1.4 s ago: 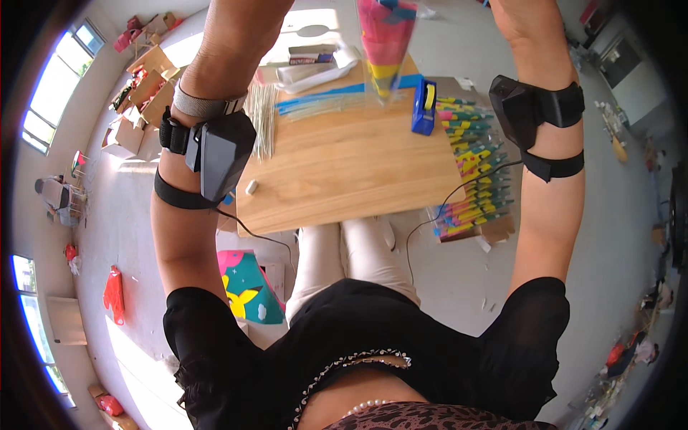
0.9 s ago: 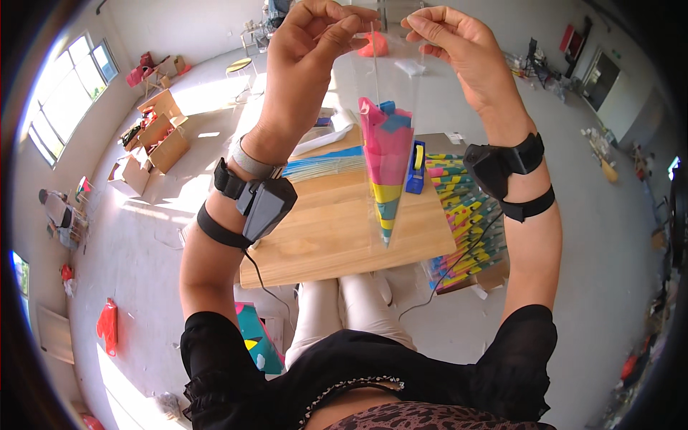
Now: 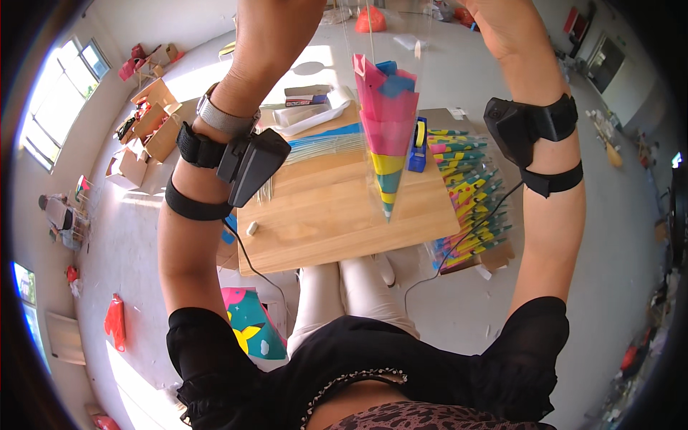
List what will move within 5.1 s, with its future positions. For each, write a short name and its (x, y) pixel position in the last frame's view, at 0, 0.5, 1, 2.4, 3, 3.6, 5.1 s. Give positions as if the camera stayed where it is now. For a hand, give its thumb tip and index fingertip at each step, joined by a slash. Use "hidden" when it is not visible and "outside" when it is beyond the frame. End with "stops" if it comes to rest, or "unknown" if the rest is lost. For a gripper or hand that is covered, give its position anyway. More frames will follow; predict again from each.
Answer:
colorful rolled kite in a clear plastic sleeve: (387, 129) (366, 71) (409, 55) (386, 200) stops
left hand: outside outside (379, 44)/(369, 34) (367, 274)/(372, 269) (371, 269)/(372, 265) (370, 260)/(366, 258) (372, 258)/(368, 257)
right hand: outside outside (444, 75)/(452, 65) (392, 276)/(391, 272) (395, 270)/(395, 262) (394, 263)/(394, 264) (394, 260)/(395, 263)

